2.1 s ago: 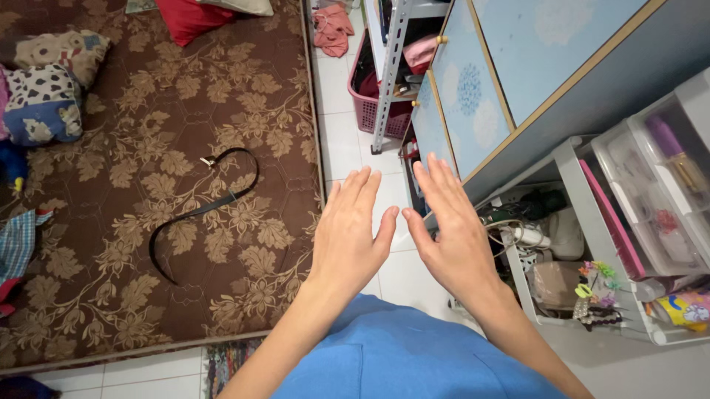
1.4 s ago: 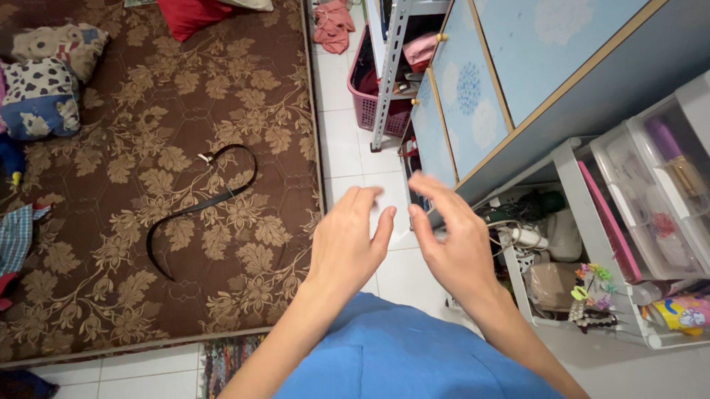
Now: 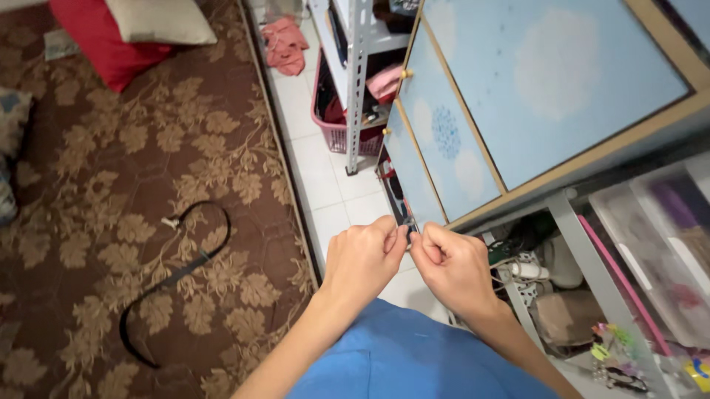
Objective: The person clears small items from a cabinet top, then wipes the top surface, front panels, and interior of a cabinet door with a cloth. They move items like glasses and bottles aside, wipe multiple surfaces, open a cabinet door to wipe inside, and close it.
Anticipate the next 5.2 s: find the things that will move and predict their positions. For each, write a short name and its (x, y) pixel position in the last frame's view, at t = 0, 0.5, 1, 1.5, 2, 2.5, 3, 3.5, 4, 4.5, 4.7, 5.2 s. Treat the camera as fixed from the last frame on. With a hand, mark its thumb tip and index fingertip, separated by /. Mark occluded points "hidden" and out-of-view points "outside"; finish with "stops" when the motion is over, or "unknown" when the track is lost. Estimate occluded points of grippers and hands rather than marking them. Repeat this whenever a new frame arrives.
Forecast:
left hand: (405, 230)/(387, 247) (390, 165)/(373, 176) (406, 113)/(386, 125) (453, 78)/(431, 88) (484, 74)/(460, 78) (499, 89)/(479, 84) (525, 89)/(567, 43) (509, 130)/(584, 69) (525, 152)/(577, 79) (500, 143)/(554, 89) (545, 97)/(622, 26) outside
right hand: (414, 236)/(441, 256) (393, 174)/(413, 193) (407, 125)/(422, 140) (452, 93)/(462, 104) (477, 82)/(488, 98) (509, 75)/(514, 83) (535, 96)/(615, 64) (539, 135)/(631, 78) (527, 150)/(619, 87) (534, 147)/(625, 90) (565, 103)/(625, 68) outside

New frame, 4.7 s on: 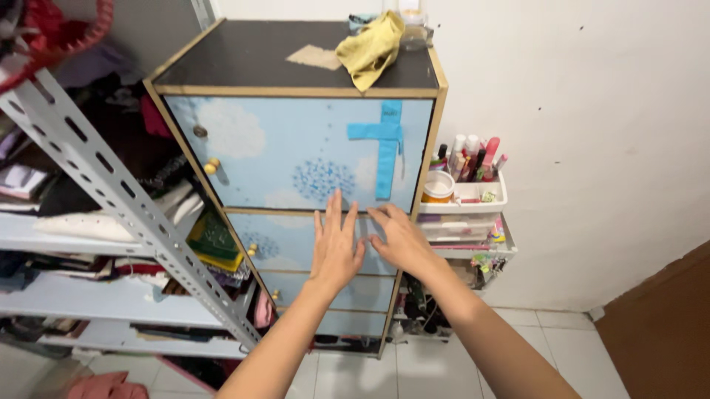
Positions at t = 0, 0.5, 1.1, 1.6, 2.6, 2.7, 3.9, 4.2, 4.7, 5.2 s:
yellow cloth: (372, 50) (372, 50) (366, 51) (301, 65) (230, 41) (219, 37) (187, 48) (165, 69) (164, 60) (204, 28)
left hand: (362, 242)/(354, 203) (345, 172)/(344, 121) (292, 106)/(280, 80) (241, 78)/(224, 53) (218, 89)/(219, 78) (219, 90)/(220, 77) (227, 97)/(190, 66) (230, 102)/(186, 72) (231, 97)/(197, 60) (224, 92)/(213, 63)
right hand: (372, 238)/(371, 208) (346, 167)/(342, 135) (349, 60)/(370, 43) (286, 71)/(311, 71) (227, 38)/(229, 33) (215, 33)/(218, 28) (188, 47)/(189, 42) (178, 76)/(170, 70) (190, 77)/(179, 70) (210, 55)/(196, 1)

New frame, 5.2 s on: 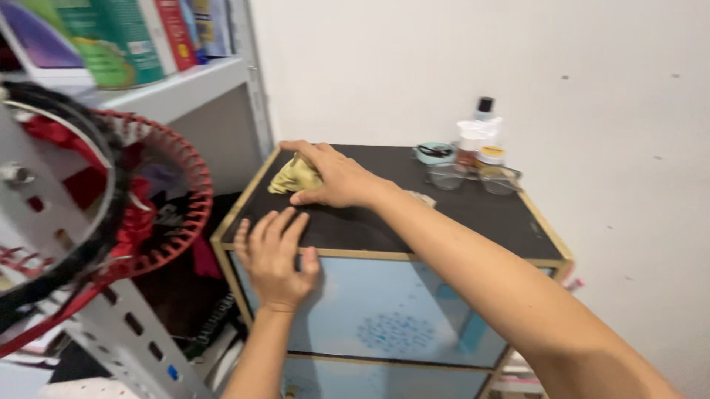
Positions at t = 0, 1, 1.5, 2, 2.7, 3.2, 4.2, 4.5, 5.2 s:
clear-framed eyeglasses: (474, 177) (469, 175) (470, 175) (492, 174) (587, 286) (605, 372) (584, 347) (519, 349) (419, 376)
left hand: (311, 243)/(301, 213) (502, 238)/(472, 209) (500, 234)/(468, 210) (490, 231)/(473, 213) (503, 273)/(503, 242) (484, 291)/(478, 253) outside/(564, 345) (563, 366)/(554, 337) (434, 342)/(450, 341)
right hand: (296, 200)/(287, 146) (482, 186)/(482, 175) (479, 188)/(484, 171) (496, 184)/(516, 168) (599, 301)/(608, 295) (609, 381)/(612, 376) (601, 376)/(601, 347) outside/(553, 368) (499, 175)/(502, 159)

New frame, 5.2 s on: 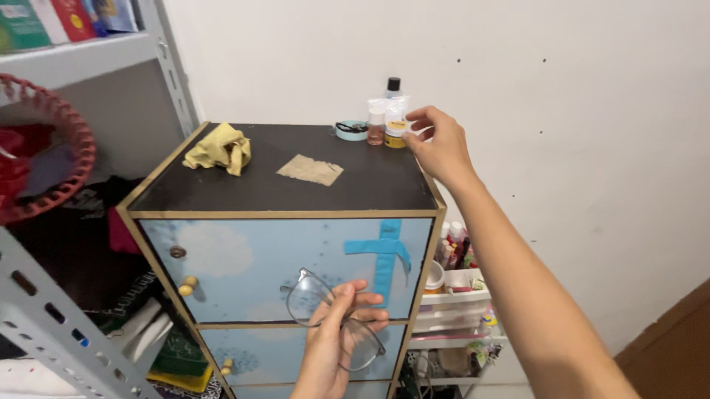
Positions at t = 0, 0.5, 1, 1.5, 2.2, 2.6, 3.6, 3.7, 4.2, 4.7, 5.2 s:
clear-framed eyeglasses: (335, 320) (311, 345) (274, 373) outside outside (311, 367) (302, 178) (296, 162) (310, 154) (313, 153) (313, 149)
small yellow jar with white lid: (396, 133) (408, 128) (398, 132) (214, 359) (257, 385) (336, 335) (334, 158) (325, 144) (327, 139) (334, 141) (341, 149)
small pink bottle with white cap: (376, 125) (376, 125) (376, 125) (376, 125) (376, 125) (376, 125) (376, 125) (376, 125) (384, 128) (375, 118) (342, 107)
left hand: (345, 286)/(362, 286) (325, 310)/(339, 310) (274, 358)/(286, 347) outside/(200, 391) outside/(264, 379) (321, 340)/(342, 331) (314, 139)/(341, 153) (307, 122)/(330, 137) (315, 114)/(333, 128) (322, 119)/(337, 134) (335, 125)/(345, 134)
right hand: (406, 136)/(409, 122) (391, 145)/(406, 127) (388, 135)/(412, 124) (201, 390)/(208, 348) outside/(244, 379) (336, 377)/(335, 326) (403, 168)/(404, 142) (406, 146)/(410, 126) (378, 132)/(393, 105) (374, 120)/(384, 100) (355, 109)/(360, 89)

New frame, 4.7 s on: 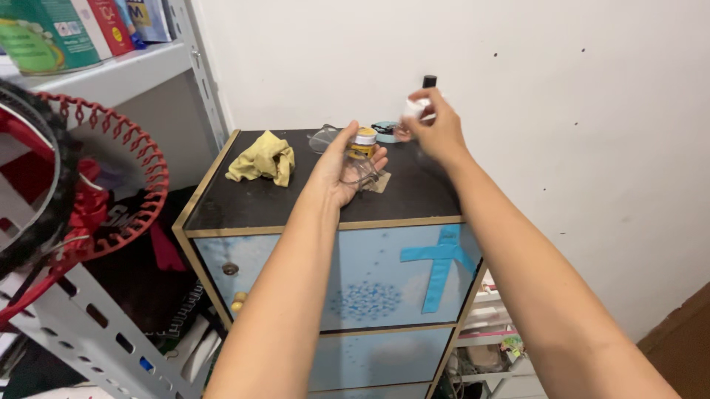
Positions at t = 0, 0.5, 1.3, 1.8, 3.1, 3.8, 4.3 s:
clear-framed eyeglasses: (345, 157) (347, 154) (348, 152) (336, 156) (329, 155) stops
small yellow jar with white lid: (362, 143) (370, 152) (376, 153) (362, 153) stops
small pink bottle with white cap: (408, 119) (383, 111) (364, 128) (338, 128) (329, 125) (334, 129) (347, 126)
left hand: (354, 122)/(368, 137) (371, 129)/(378, 137) (381, 131)/(382, 134) (365, 126)/(363, 132) (349, 119)/(354, 128) (349, 121)/(355, 131) (358, 122)/(359, 133)
right hand: (404, 120)/(415, 99) (393, 112)/(396, 91) (385, 116)/(364, 111) (405, 148)/(395, 129) (379, 151)/(376, 143) (373, 149)/(373, 144) (443, 109)/(437, 88)

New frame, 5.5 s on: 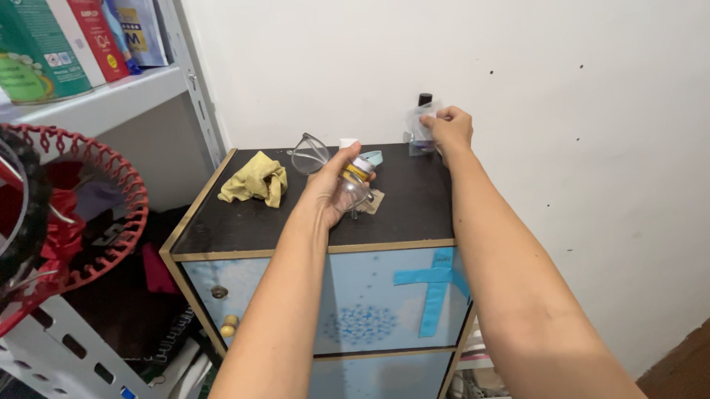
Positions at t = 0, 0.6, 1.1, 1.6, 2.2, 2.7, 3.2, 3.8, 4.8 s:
clear-framed eyeglasses: (331, 174) (334, 174) (334, 174) (334, 174) (332, 173) (332, 171) (342, 177) (281, 347) outside
small yellow jar with white lid: (357, 171) (361, 171) (362, 172) (362, 172) (361, 171) (362, 170) (372, 176) (337, 333) outside
small pink bottle with white cap: (348, 145) (352, 145) (353, 146) (353, 146) (350, 145) (352, 143) (359, 149) (324, 287) outside
light blue dish with black hair ties: (372, 158) (376, 158) (376, 160) (376, 159) (373, 157) (375, 157) (383, 164) (362, 285) outside
small clear plastic pouch: (423, 125) (456, 114) (442, 118) (459, 115) hidden hidden (437, 103) (448, 255) outside
blue bottle with black cap: (423, 116) (423, 116) (423, 116) (423, 116) (424, 117) (428, 116) (425, 118) (439, 304) outside
small purple nail polish bottle: (425, 144) (425, 144) (431, 138) (440, 143) hidden hidden (439, 147) (454, 302) outside
left hand: (358, 144)/(360, 155) (362, 144)/(364, 156) (363, 145)/(363, 156) (363, 146)/(363, 156) (362, 144)/(365, 153) (363, 141)/(366, 154) (375, 150)/(375, 158) (334, 312)/(340, 284) outside
right hand: (426, 120)/(438, 123) (439, 100)/(467, 101) (426, 131)/(438, 119) (447, 117)/(455, 118) (416, 116)/(448, 109) (417, 118)/(441, 105) (407, 111)/(427, 109) (390, 256)/(406, 231) outside

